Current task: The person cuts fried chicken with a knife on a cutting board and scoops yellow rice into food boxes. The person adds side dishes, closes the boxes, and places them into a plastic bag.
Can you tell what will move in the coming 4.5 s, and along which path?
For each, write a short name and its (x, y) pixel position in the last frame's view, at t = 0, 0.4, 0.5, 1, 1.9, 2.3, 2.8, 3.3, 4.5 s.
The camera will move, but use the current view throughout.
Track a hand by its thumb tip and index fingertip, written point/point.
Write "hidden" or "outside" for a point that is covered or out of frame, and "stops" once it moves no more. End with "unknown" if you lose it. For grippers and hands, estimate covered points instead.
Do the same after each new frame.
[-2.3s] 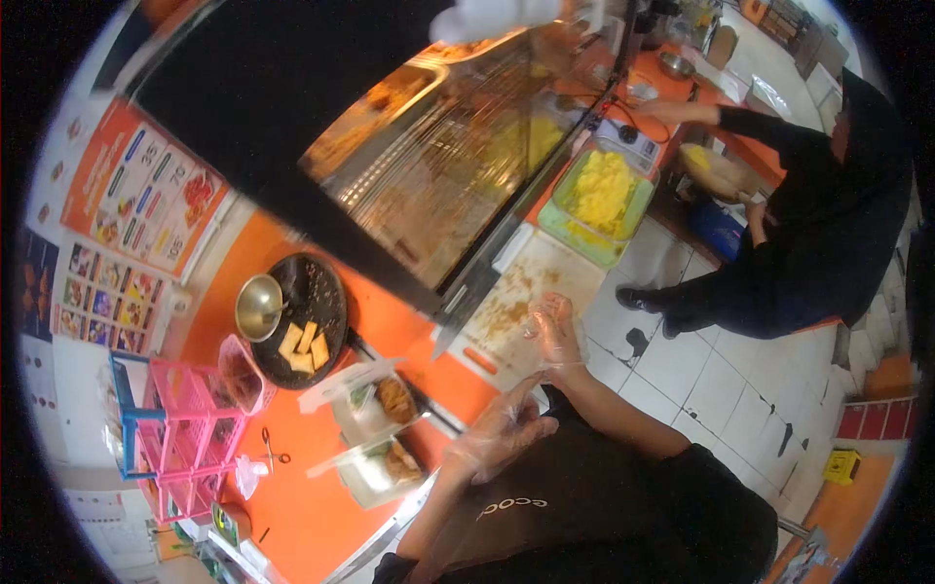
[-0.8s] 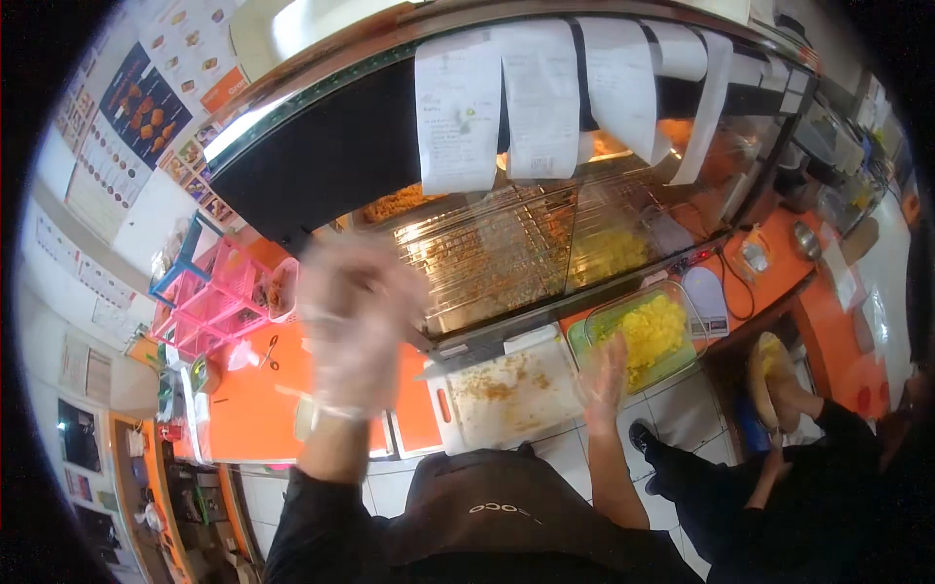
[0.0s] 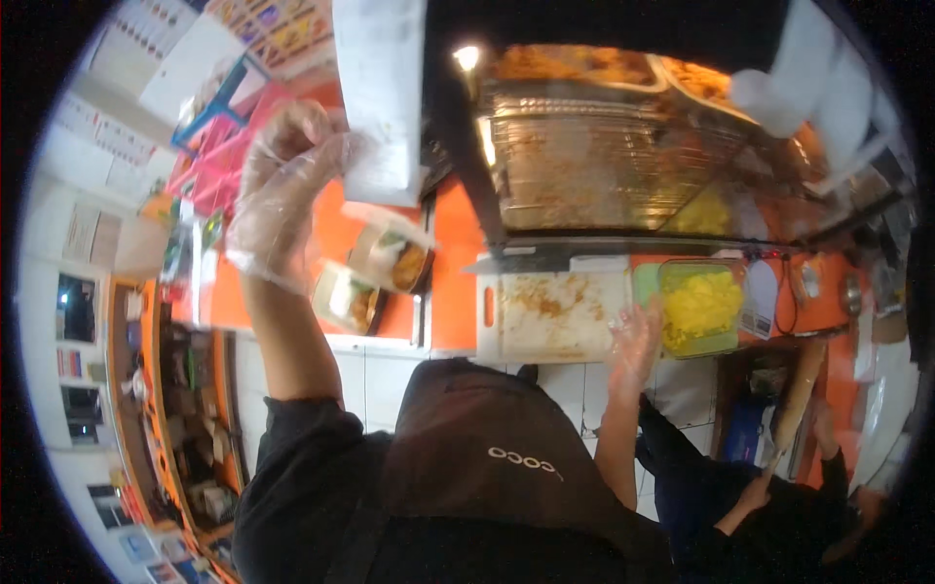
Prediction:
white paper order receipt: (381, 99) (373, 206) (385, 210) (381, 217) stops
fried chicken fillet: hidden hidden hidden hidden hidden hidden hidden (858, 184) (525, 327)
left hand: (351, 140)/(328, 150) (373, 211)/(365, 213) (372, 207)/(364, 206) (358, 199)/(355, 193) (515, 309)/(518, 291) (460, 324)/(456, 307) (527, 326)/(530, 317) (612, 327)/(620, 318) (513, 354)/(504, 320)
right hand: (647, 321)/(650, 300) (610, 322)/(610, 306) (602, 323)/(608, 305) (599, 335)/(605, 317) (717, 239)/(729, 231) (843, 198)/(836, 208) (835, 159)/(832, 168) (872, 192)/(868, 188) (564, 352)/(556, 310)

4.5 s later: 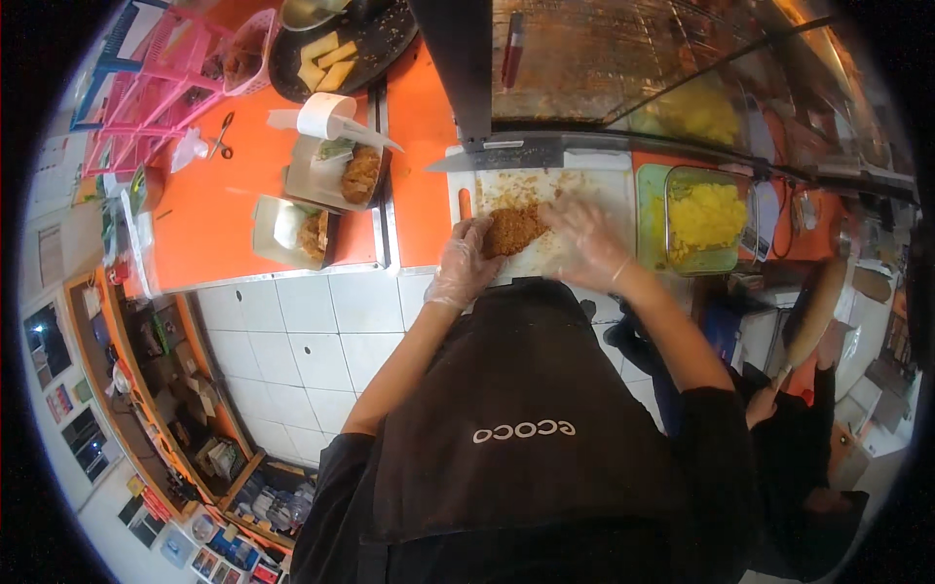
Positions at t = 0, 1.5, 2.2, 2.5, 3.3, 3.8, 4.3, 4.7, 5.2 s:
fried chicken fillet: (513, 229) (532, 235) (526, 235) (531, 232) (529, 228) (528, 229) (538, 231) stops
long kitchen knife: (508, 158) (519, 226) (533, 222) (538, 220) (542, 210) (552, 205) (514, 234) (516, 237) (510, 245)
left hand: (500, 260)/(486, 221) (562, 205)/(561, 195) (563, 213)/(532, 207) (571, 204)/(533, 201) (573, 193)/(538, 194) (571, 195)/(541, 192) (557, 219)/(547, 212) (551, 215)/(551, 194) (548, 222)/(545, 202)
right hand: (560, 260)/(551, 210) (560, 262)/(557, 250) (567, 252)/(567, 251) (571, 252)/(572, 252) (577, 242)/(575, 239) (582, 232)/(580, 230) (552, 267)/(553, 264) (551, 262)/(550, 258) (541, 271)/(544, 270)

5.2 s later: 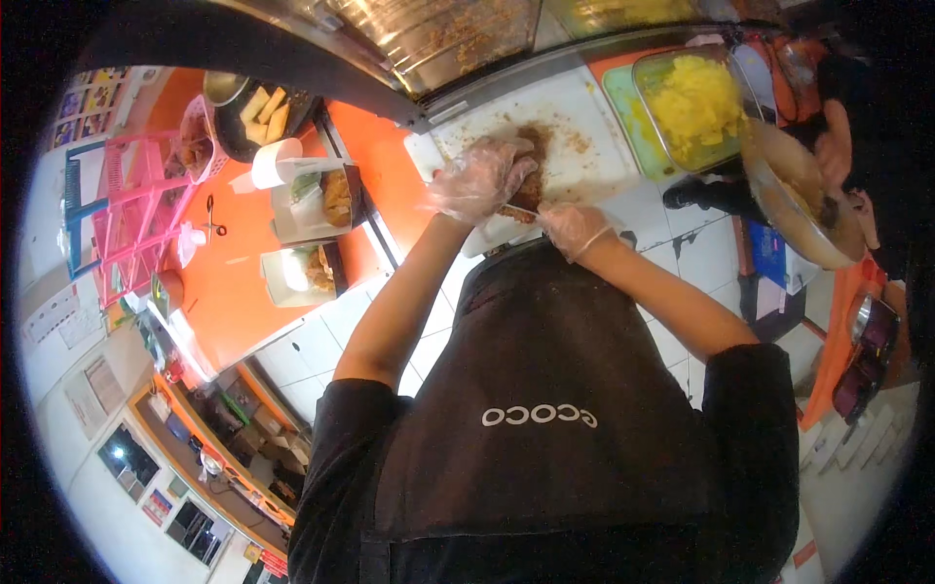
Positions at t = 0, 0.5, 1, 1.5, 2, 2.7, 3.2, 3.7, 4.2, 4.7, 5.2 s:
fried chicken fillet: (524, 178) (524, 169) (536, 165) (545, 158) stops
long kitchen knife: (504, 206) (514, 203) (598, 159) (543, 158) (543, 176) (541, 172) (475, 122) (467, 127) stops
left hand: (529, 168)/(520, 150) (507, 196)/(485, 153) (543, 202)/(543, 132) (530, 169)/(513, 121) (583, 140)/(600, 129) (495, 145)/(495, 123) (408, 237)/(398, 218) (553, 218)/(551, 198) (781, 215)/(788, 201) unknown
right hand: (547, 220)/(550, 218) (570, 229)/(572, 221) (624, 224)/(631, 229) (579, 223)/(585, 214) (565, 226)/(568, 218) (597, 215)/(605, 206) (546, 111)/(534, 102) (670, 241)/(683, 231) (780, 250)/(784, 248) (850, 203)/(851, 203) (891, 167)/(893, 167)

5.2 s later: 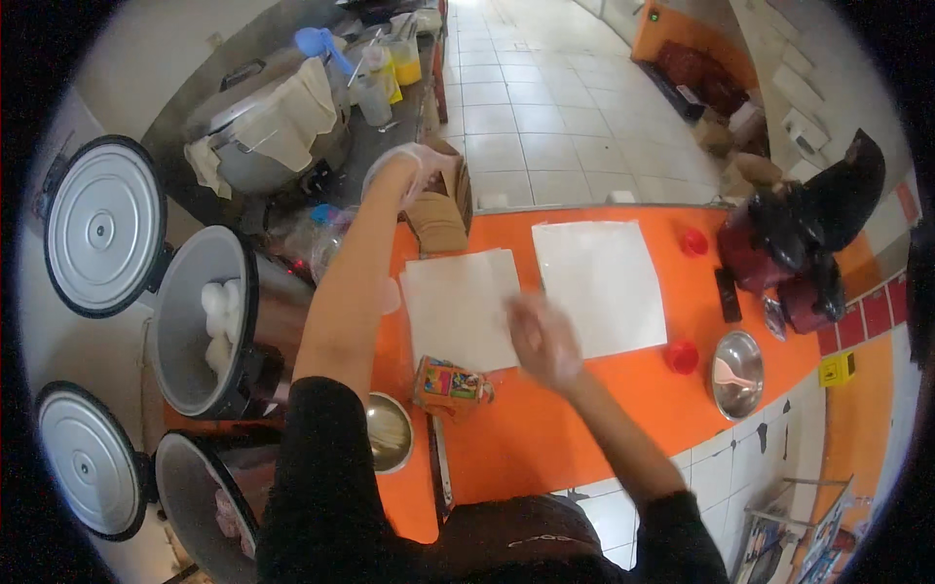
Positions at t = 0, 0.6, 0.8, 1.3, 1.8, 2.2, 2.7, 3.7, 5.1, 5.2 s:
small brown paper food box: (441, 172) (434, 167) (440, 157) (470, 232) outside outside outside outside outside outside
left hand: (452, 165)/(436, 180) (444, 172)/(437, 174) (452, 159)/(442, 162) (455, 246)/(436, 230) outside outside outside outside unknown
right hand: (516, 318)/(514, 299) (463, 192)/(466, 191) (467, 197)/(461, 191) (550, 229)/(544, 194) (493, 498)/(480, 480) outside outside outside outside outside

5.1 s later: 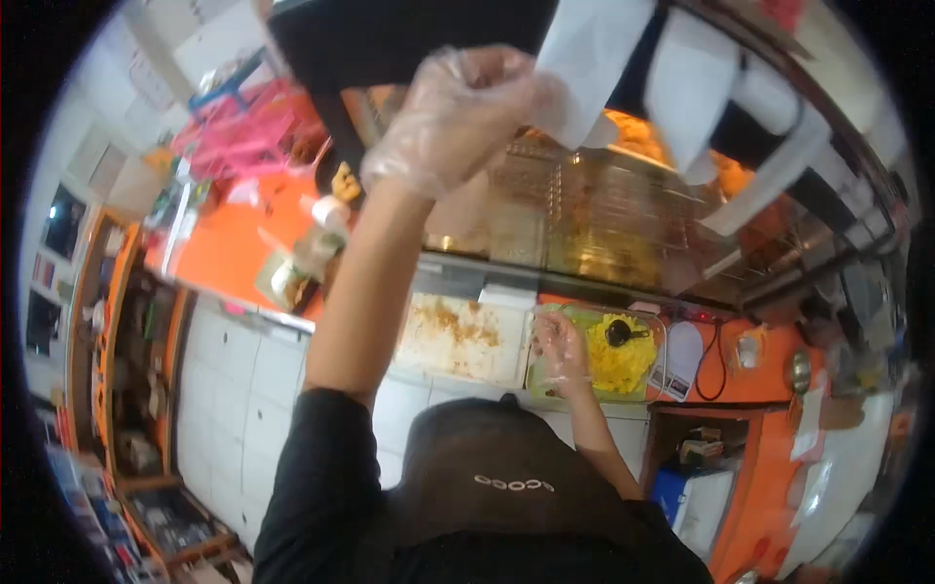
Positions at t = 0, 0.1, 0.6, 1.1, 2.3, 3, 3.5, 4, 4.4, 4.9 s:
white paper order receipt: (589, 61) (455, 96) (373, 300) (363, 300) stops
flat orange-and-white printed carton: hidden hidden hidden hidden hidden hidden (886, 160) (618, 118) (217, 254) (489, 397)
left hand: (534, 78)/(529, 78) (405, 96)/(411, 99) (349, 303)/(343, 305) (394, 253)/(400, 233) unknown
right hand: (540, 325)/(538, 315) (544, 332)/(541, 323) (485, 330)/(484, 326) (509, 321)/(516, 307) (614, 336)/(650, 308) (737, 378)/(758, 362) (889, 179)/(885, 181) unknown

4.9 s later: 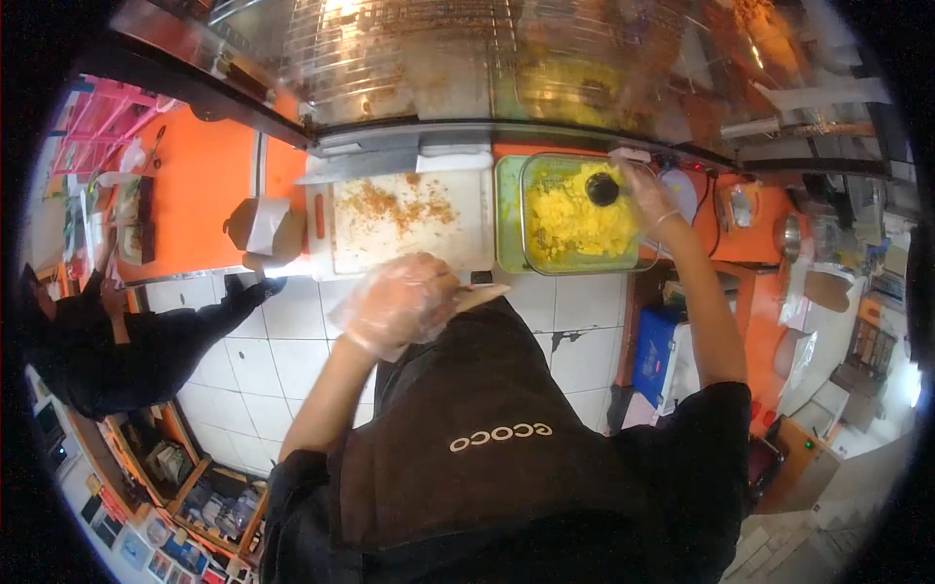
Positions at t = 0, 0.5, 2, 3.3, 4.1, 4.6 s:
flat orange-and-white printed carton: (456, 302) (503, 312) (500, 302) (376, 313) (345, 302) (334, 301)
black rice scoop: (602, 188) (576, 199) (575, 214) (537, 219) hidden hidden
left hand: (449, 299)/(446, 288) (537, 301)/(522, 298) (533, 299)/(527, 289) (398, 318)/(398, 307) (362, 312)/(371, 299) (348, 309)/(357, 298)
right hand: (636, 194)/(617, 159) (595, 217)/(591, 212) (599, 246)/(597, 235) (558, 246)/(573, 233) (249, 196)/(250, 193) (243, 198)/(230, 193)

